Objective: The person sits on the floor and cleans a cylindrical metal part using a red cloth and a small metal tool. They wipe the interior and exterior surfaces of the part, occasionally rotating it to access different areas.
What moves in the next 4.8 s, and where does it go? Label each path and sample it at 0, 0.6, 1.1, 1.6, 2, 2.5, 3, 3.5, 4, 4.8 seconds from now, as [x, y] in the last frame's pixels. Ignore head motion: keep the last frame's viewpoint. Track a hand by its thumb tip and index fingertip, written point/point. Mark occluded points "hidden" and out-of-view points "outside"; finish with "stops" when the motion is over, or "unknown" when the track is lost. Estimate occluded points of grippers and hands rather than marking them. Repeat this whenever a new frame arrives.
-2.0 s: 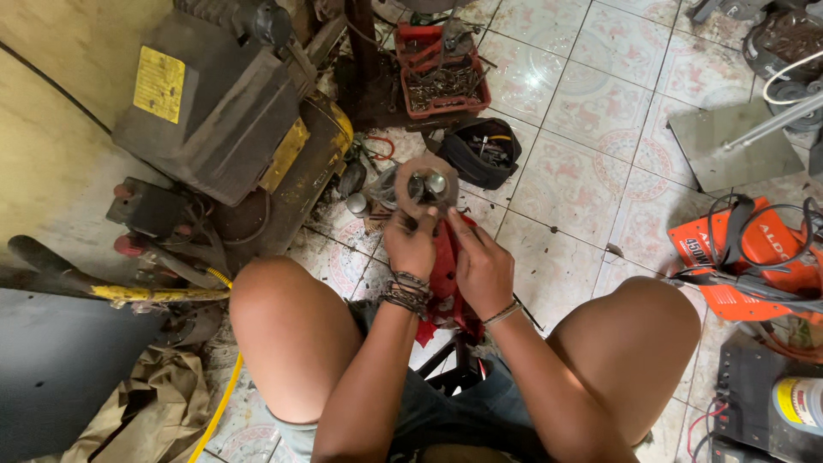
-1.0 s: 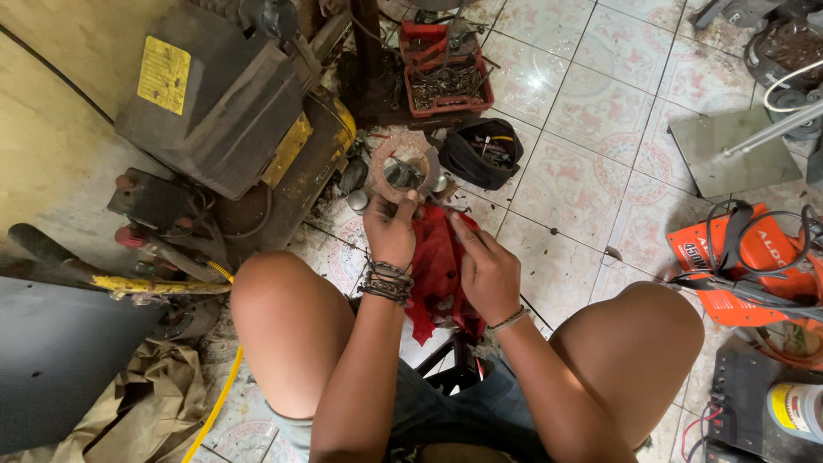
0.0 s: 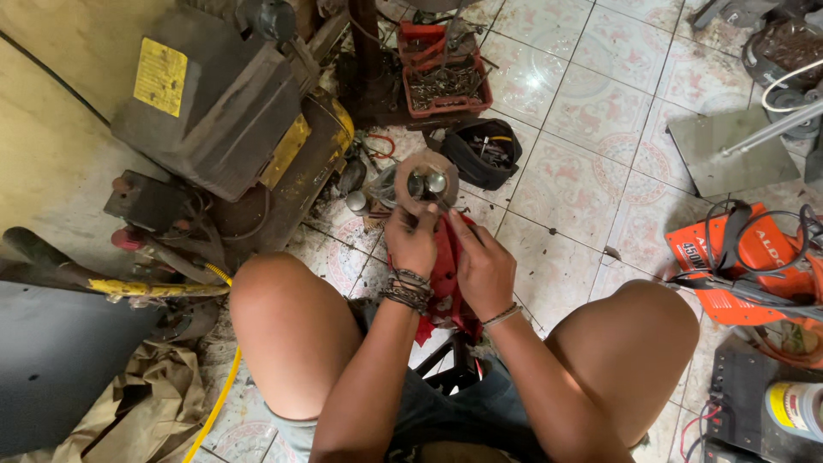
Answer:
rusty toothed metal ring: [426, 183] [432, 186] [433, 189] [380, 167] [400, 169] [408, 174] [400, 172] [433, 185] [445, 194] [396, 177]
left hand: [423, 205]/[427, 213] [433, 208]/[433, 212] [437, 211]/[437, 210] [385, 190]/[387, 193] [406, 189]/[408, 189] [415, 199]/[415, 193] [409, 197]/[406, 194] [433, 209]/[433, 206] [448, 218]/[446, 218] [403, 197]/[403, 195]

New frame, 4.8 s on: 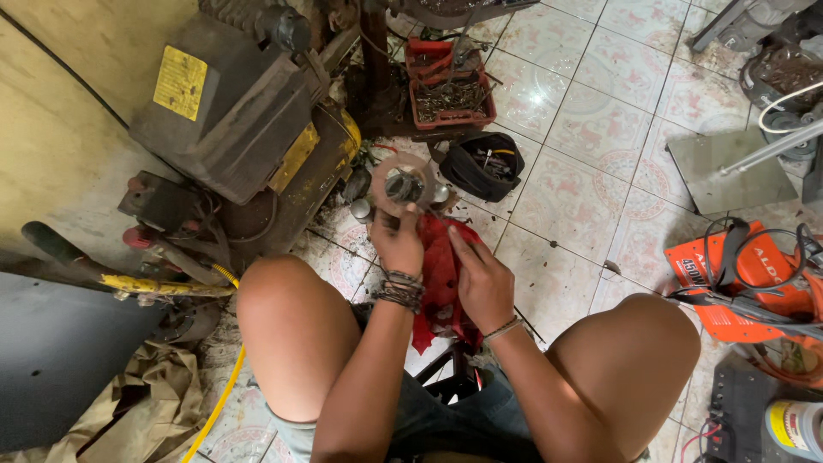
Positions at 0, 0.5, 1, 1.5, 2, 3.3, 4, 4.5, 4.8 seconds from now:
rusty toothed metal ring: [403, 185] [403, 173] [427, 182] [438, 188] [435, 192] [433, 196] [413, 189] [368, 172] [396, 175]
left hand: [409, 204]/[409, 203] [408, 199]/[409, 195] [429, 208]/[430, 204] [440, 214]/[441, 216] [433, 212]/[436, 219] [433, 217]/[436, 220] [418, 206]/[417, 205] [382, 191]/[382, 194] [404, 200]/[399, 194]

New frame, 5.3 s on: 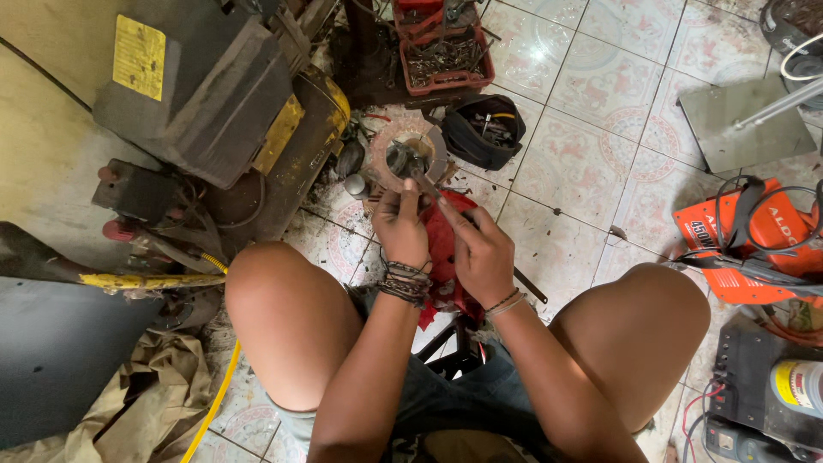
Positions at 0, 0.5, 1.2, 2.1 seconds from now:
thin flat metal blade: [435, 193] [446, 190] [457, 195] [457, 195]
left hand: [409, 185]/[418, 186] [429, 184]/[426, 177] stops

